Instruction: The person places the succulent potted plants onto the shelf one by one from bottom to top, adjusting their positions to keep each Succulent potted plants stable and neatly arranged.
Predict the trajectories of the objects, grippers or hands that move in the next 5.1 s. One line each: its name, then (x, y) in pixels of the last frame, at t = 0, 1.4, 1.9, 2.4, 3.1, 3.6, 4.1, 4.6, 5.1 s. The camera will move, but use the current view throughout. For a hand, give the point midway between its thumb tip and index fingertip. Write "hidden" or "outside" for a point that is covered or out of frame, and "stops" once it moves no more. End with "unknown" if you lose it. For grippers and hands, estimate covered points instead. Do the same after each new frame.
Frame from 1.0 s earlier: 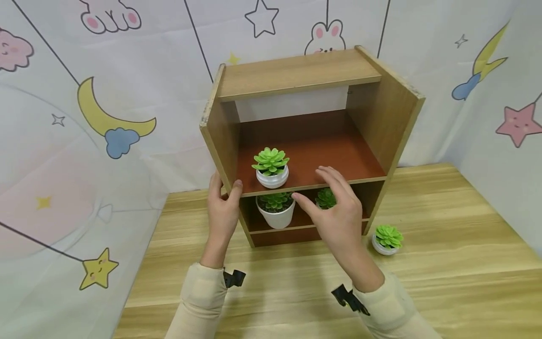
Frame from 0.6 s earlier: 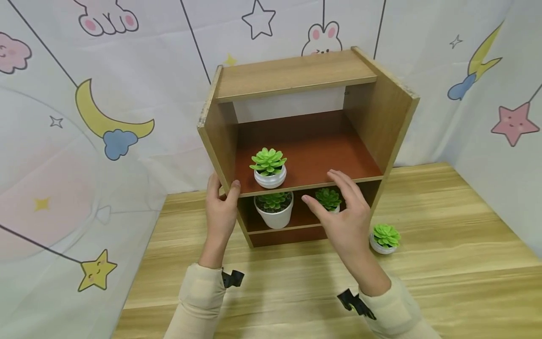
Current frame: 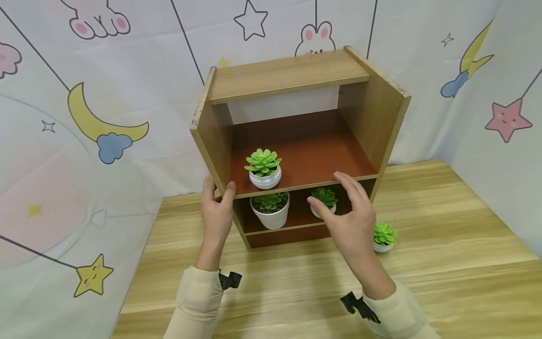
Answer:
right hand: (315, 187) (344, 205) (359, 208) (366, 211) (371, 216) (374, 219) (379, 225) (379, 232) (375, 233)

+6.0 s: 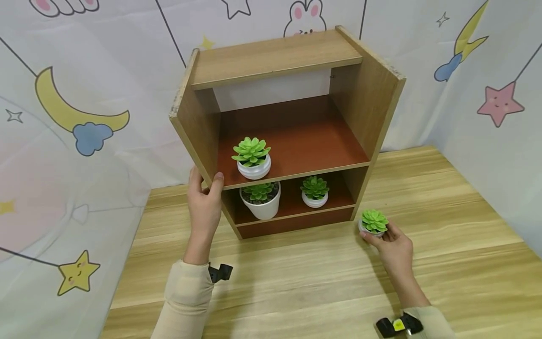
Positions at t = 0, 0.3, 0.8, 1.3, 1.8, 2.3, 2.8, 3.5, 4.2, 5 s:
small green succulent in a round white pot: (373, 223) (374, 224) (374, 221) (375, 219) (376, 218) (377, 216) (378, 212) (376, 210) (371, 209) (363, 207)
right hand: (366, 223) (367, 223) (366, 221) (366, 219) (367, 218) (368, 216) (369, 212) (368, 211) (363, 209) (355, 206)

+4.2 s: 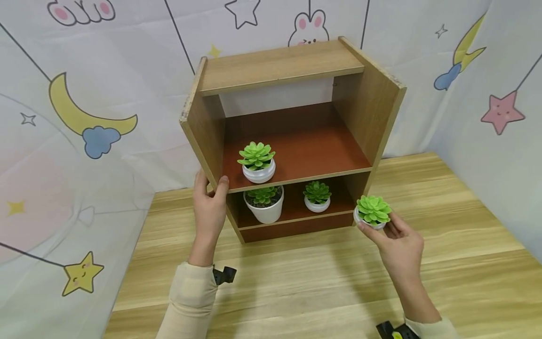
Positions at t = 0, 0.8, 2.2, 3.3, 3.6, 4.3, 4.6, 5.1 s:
small green succulent in a round white pot: (373, 213) (365, 210) (356, 202) (348, 194) (346, 191) (347, 184) (346, 182) (346, 175)
right hand: (365, 213) (357, 210) (347, 203) (339, 195) (336, 194) (337, 187) (335, 185) (335, 180)

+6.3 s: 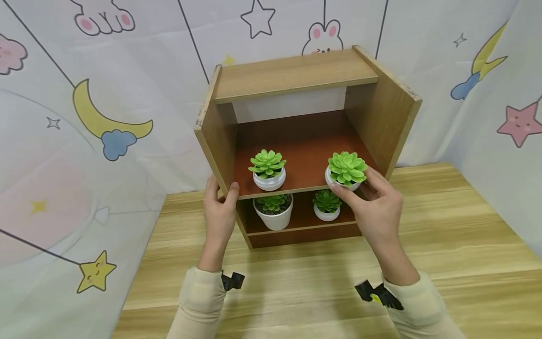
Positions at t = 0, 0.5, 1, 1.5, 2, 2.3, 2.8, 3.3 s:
small green succulent in a round white pot: (346, 172) (341, 168) (341, 163) stops
right hand: (335, 175) (332, 171) (333, 165) (332, 163) (331, 163) (331, 162) (330, 162) (337, 163)

